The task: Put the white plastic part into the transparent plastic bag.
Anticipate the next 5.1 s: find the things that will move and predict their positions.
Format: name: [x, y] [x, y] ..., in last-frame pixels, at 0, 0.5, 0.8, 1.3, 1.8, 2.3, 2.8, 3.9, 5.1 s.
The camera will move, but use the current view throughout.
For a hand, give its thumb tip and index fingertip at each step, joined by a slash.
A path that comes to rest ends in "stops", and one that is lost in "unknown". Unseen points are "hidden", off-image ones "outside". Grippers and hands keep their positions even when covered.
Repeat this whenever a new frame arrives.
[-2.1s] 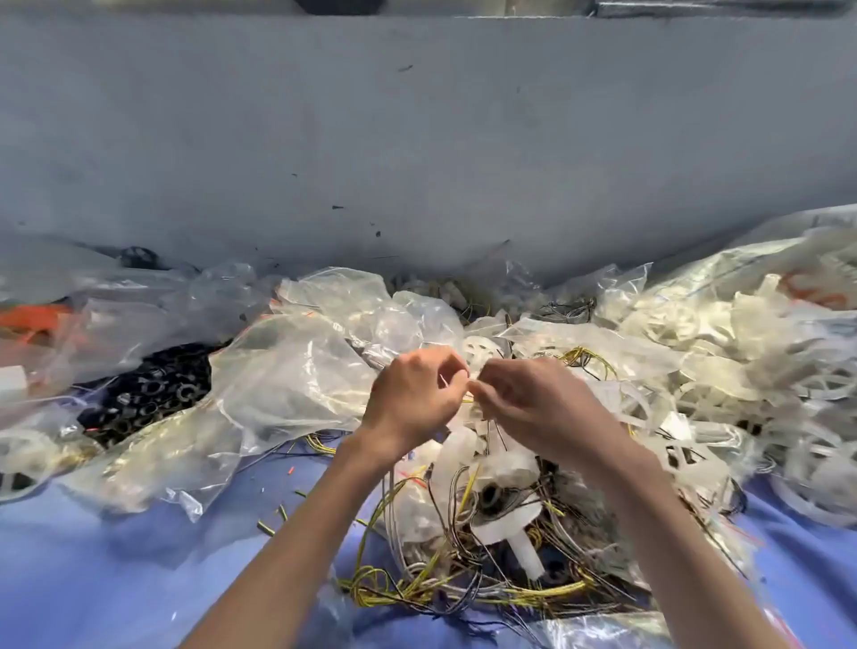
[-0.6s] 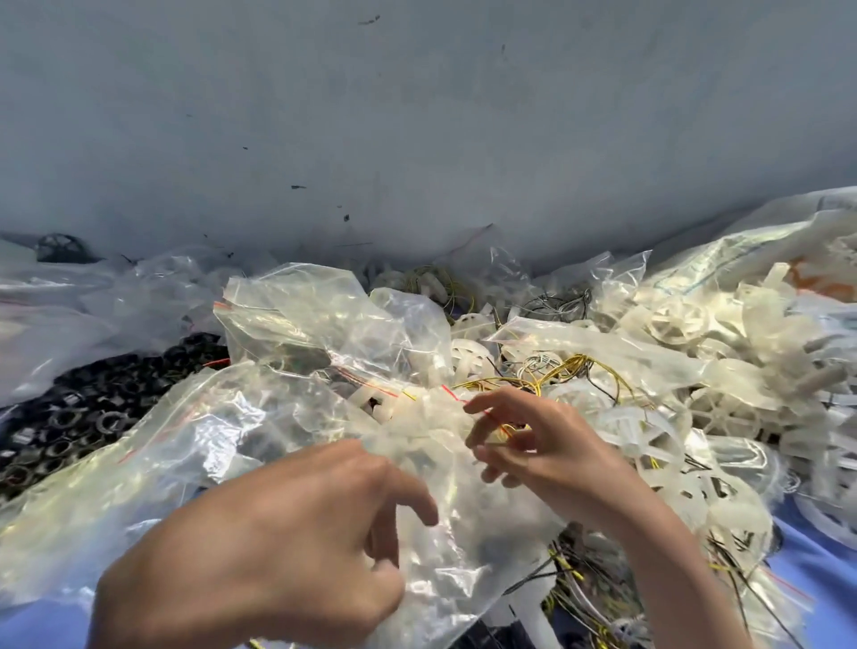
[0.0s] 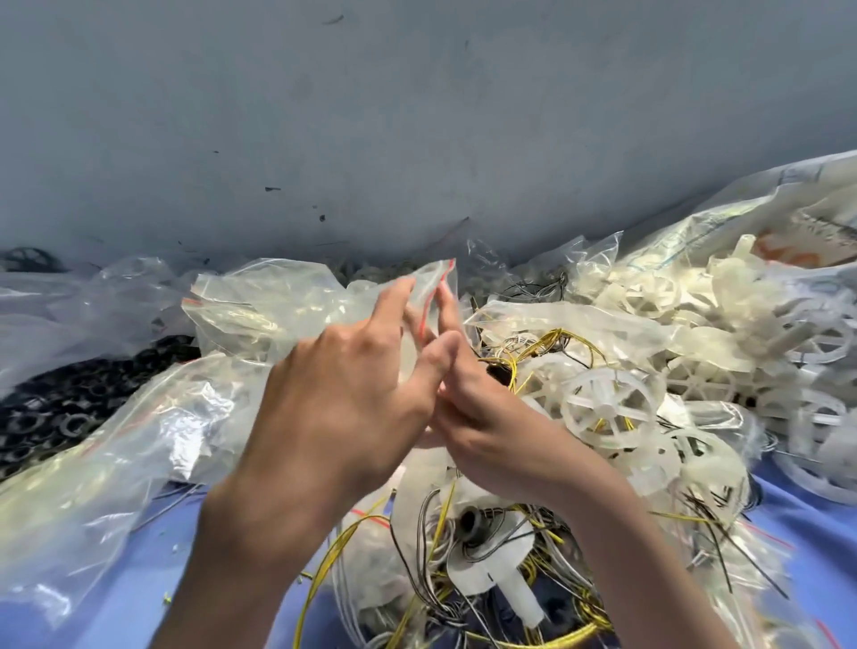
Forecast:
transparent zip bag with red seal: [422, 328] [419, 377] [420, 388] [437, 382] [457, 374] [475, 368] [498, 394] [450, 362] [461, 378]
white plastic spoked wheel: [609, 404] [609, 404] [611, 396] [613, 382] [585, 361] [518, 372] [506, 381] [454, 371] [458, 385]
white plastic spoked wheel: hidden hidden hidden [534, 442] [534, 442] [534, 442] [534, 442] [534, 442] [546, 406]
left hand: [467, 333]/[438, 265] [397, 364]/[417, 370] [396, 381]/[411, 317] [435, 398]/[439, 339] [445, 400]/[465, 338] [452, 378]/[504, 308] [494, 386]/[535, 320] [411, 378]/[426, 283] [461, 401]/[458, 341]
right hand: [417, 395]/[410, 298] [389, 441]/[404, 313] [482, 450]/[443, 366] [574, 397]/[589, 331] [589, 303]/[609, 310] [507, 338]/[499, 346] [465, 424]/[444, 338] [523, 459]/[516, 398] [537, 440]/[515, 358]

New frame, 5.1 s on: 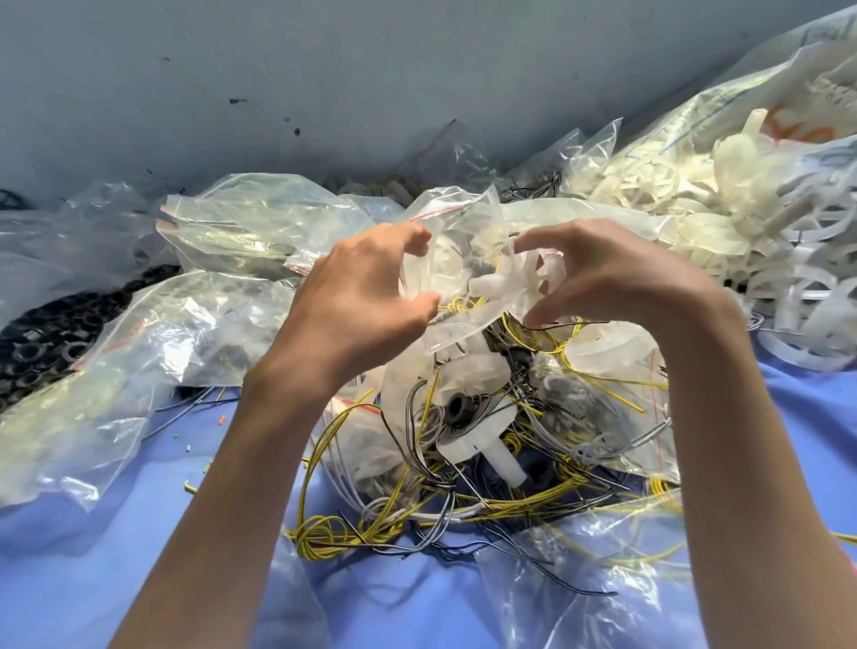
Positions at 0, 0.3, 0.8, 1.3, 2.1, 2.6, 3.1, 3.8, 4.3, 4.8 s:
transparent zip bag with red seal: [439, 268] [436, 258] [435, 271] [457, 306] [437, 294] [433, 285] [428, 239] [408, 267] [384, 256] [341, 266]
white plastic spoked wheel: [520, 278] [516, 253] [520, 221] [485, 268] [460, 288] [449, 282] [446, 240] [423, 268] [383, 287] [348, 300]
left hand: [440, 289]/[435, 230] [427, 281]/[410, 203] [455, 296]/[441, 209] [464, 291]/[505, 214] [409, 292]/[434, 238] [402, 288]/[402, 285] [359, 180]/[362, 188] [335, 175]/[343, 181] [322, 173]/[331, 174] [267, 174]/[273, 178]
right hand: [519, 326]/[497, 249] [519, 284]/[512, 214] [476, 236]/[498, 157] [472, 296]/[462, 243] [468, 314]/[482, 264] [459, 320]/[456, 227] [465, 229]/[478, 211] [445, 274]/[427, 233] [436, 312]/[411, 154] [419, 259]/[404, 196]

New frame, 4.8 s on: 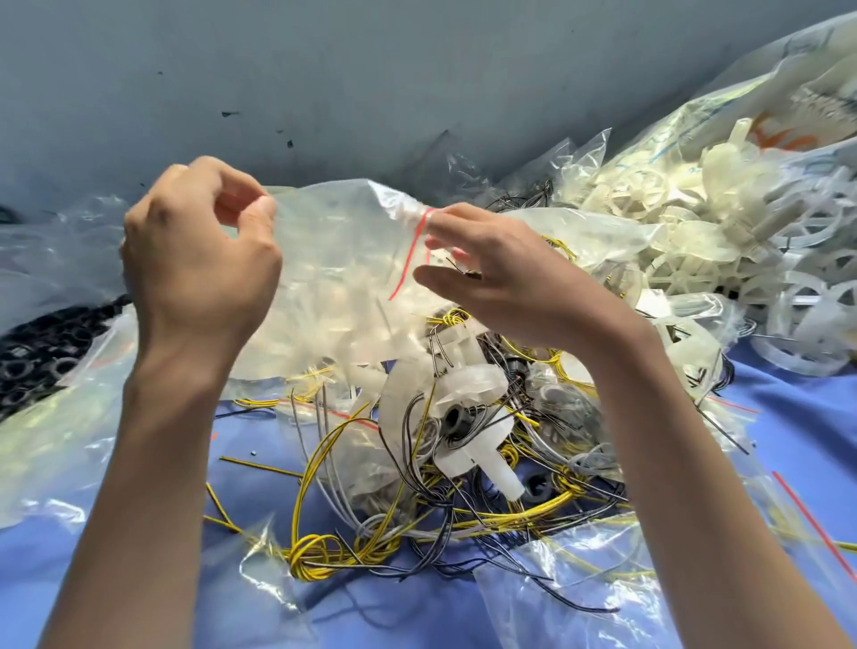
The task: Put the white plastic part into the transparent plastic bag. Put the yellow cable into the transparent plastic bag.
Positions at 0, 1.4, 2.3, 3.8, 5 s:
transparent zip bag with red seal: [335, 281] [314, 392] [314, 392] [301, 375] [334, 306]
yellow cable bundle: [311, 542] [396, 269] [393, 190] [379, 320] [353, 277]
left hand: [259, 188]/[266, 192] [419, 255]/[418, 279] [396, 251]/[399, 259] [285, 291]/[312, 306] [328, 209]/[385, 168]
right hand: [413, 271]/[397, 209] [461, 238]/[462, 259] [456, 190]/[430, 229] [407, 294]/[429, 296] [378, 339]/[331, 230]

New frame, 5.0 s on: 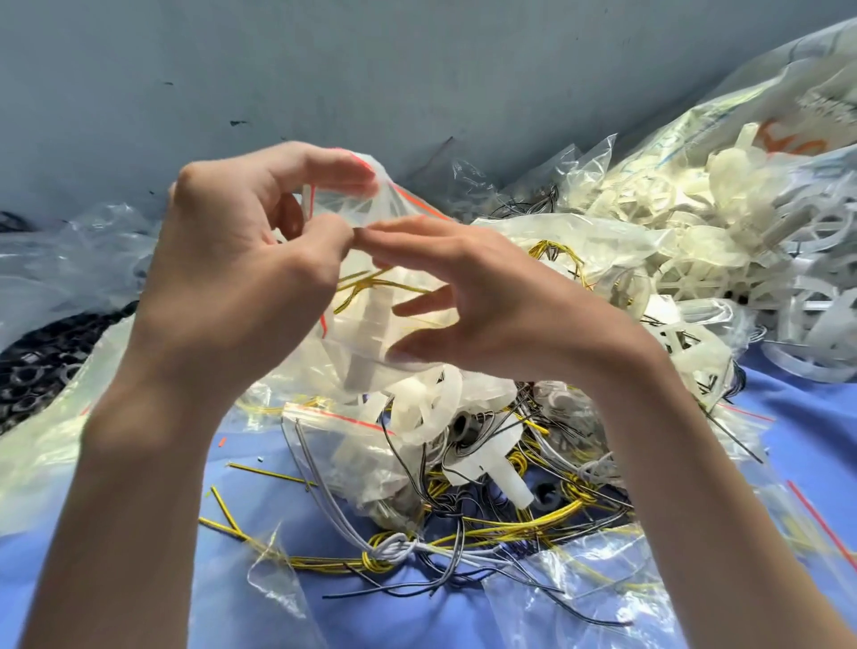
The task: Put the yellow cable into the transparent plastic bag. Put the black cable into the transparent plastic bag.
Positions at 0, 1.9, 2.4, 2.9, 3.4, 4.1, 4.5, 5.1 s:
transparent zip bag with red seal: [345, 314] [276, 361] [297, 393] [334, 423] [334, 423] [334, 423] [334, 423] [331, 406]
yellow cable bundle: [364, 285] [234, 448] [230, 471] hidden hidden [248, 466] stops
black cable bundle: [445, 464] [445, 464] [472, 329] [442, 282] [444, 324] [416, 275] [416, 266] [399, 332]
left hand: [339, 217]/[396, 177] [239, 245]/[298, 193] [388, 259]/[397, 225] [461, 328]/[459, 313] [442, 317]/[448, 305] [392, 263]/[392, 270] [395, 288]/[388, 287] [376, 288]/[424, 272]
right hand: [387, 346]/[340, 237] [507, 434]/[482, 415] [456, 254]/[440, 254] [504, 147]/[507, 119] [439, 258]/[432, 192] [438, 280]/[445, 299] [461, 251]/[446, 275] [430, 306]/[387, 308]

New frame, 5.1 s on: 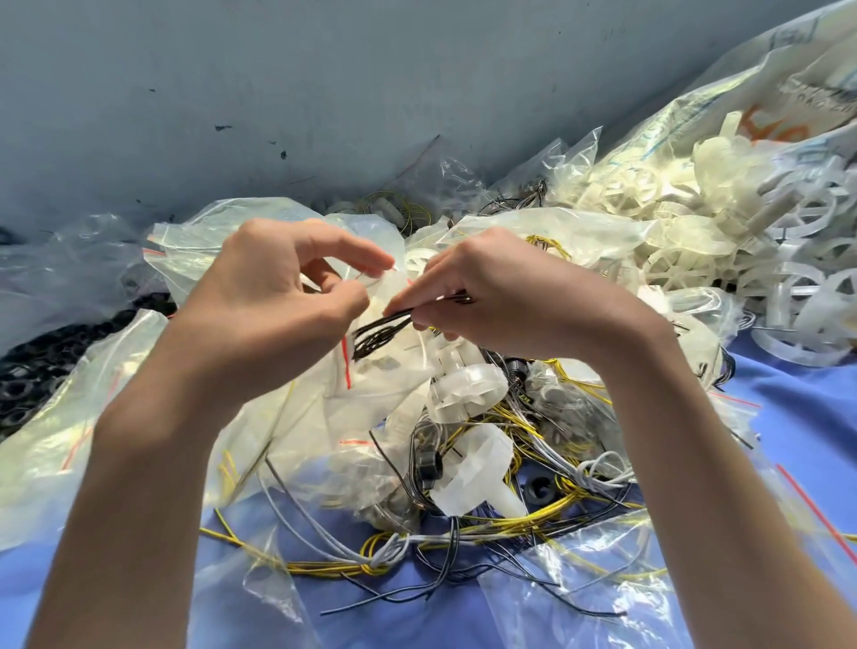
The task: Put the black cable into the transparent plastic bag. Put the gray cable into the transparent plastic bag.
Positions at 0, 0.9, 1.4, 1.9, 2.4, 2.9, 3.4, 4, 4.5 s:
transparent zip bag with red seal: [315, 408] [317, 431] [324, 401] [331, 403] [338, 398] [324, 383] [319, 378] [331, 410] [331, 410]
yellow cable bundle: [234, 468] [239, 473] [242, 476] [253, 472] [253, 469] [250, 486] [253, 479] [263, 462] [263, 462]
black cable bundle: [384, 332] [339, 421] [339, 403] [344, 403] [332, 397] [296, 398] [292, 399] [309, 394] [309, 394]
gray cable bundle: [603, 468] [603, 468] [603, 468] [603, 468] [603, 468] [603, 468] [603, 468] [592, 475] [577, 513]
left hand: [359, 288]/[407, 270] [371, 318]/[404, 328] [350, 250]/[388, 250] [362, 224]/[402, 230] [353, 207]/[392, 218] [294, 226]/[337, 230] [284, 226]/[313, 213] [542, 456]/[585, 424] [548, 469]/[579, 470]
right hand: [416, 305]/[374, 308] [390, 400]/[360, 367] [404, 380]/[367, 374] [380, 320]/[364, 323] [352, 369]/[354, 390] [490, 293]/[451, 320] [502, 398]/[532, 408] [489, 354]/[513, 376] [481, 347]/[506, 363]

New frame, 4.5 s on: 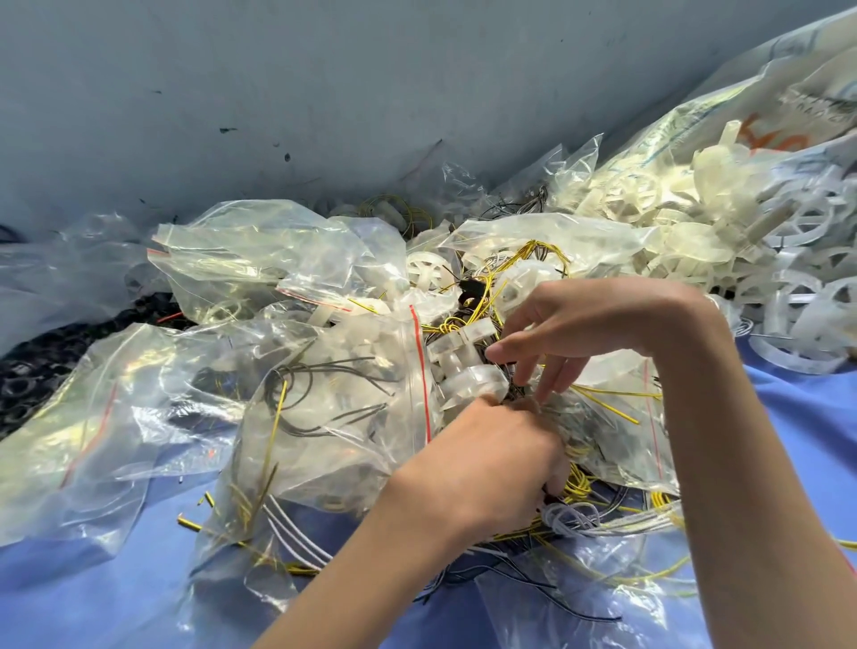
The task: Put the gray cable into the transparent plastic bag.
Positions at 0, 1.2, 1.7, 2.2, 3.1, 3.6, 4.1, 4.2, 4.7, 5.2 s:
transparent zip bag with red seal: [332, 408] [332, 408] [332, 408] [332, 408] [326, 415] [327, 418] [323, 396] [322, 395] [328, 394] [322, 336]
yellow cable bundle: [268, 462] [268, 462] [268, 462] [262, 471] [252, 488] [262, 498] [262, 457] [267, 445] [256, 462] hidden
black cable bundle: [315, 397] [315, 397] [315, 397] [315, 397] [303, 419] [330, 436] [316, 438] [319, 441] [306, 431] hidden
gray cable bundle: [573, 517] hidden [455, 268] [453, 264] [395, 345] [369, 352] [329, 364] [344, 376] [334, 395] hidden
left hand: [545, 472]/[576, 474] [487, 338]/[505, 332] [453, 266]/[459, 258] [432, 256]/[432, 250] [336, 340]/[345, 351] [367, 270]/[414, 257] [345, 237]/[395, 216] [341, 239]/[403, 209] [341, 249]/[382, 248] [494, 367]/[510, 350]
right hand: [480, 351]/[505, 367] [469, 331]/[456, 326] [455, 253]/[415, 274] [453, 231]/[437, 317] [418, 328]/[392, 320] [369, 349]/[380, 356] [325, 338]/[357, 364] [338, 367]/[364, 384] [380, 334]/[412, 357] [478, 332]/[478, 364]

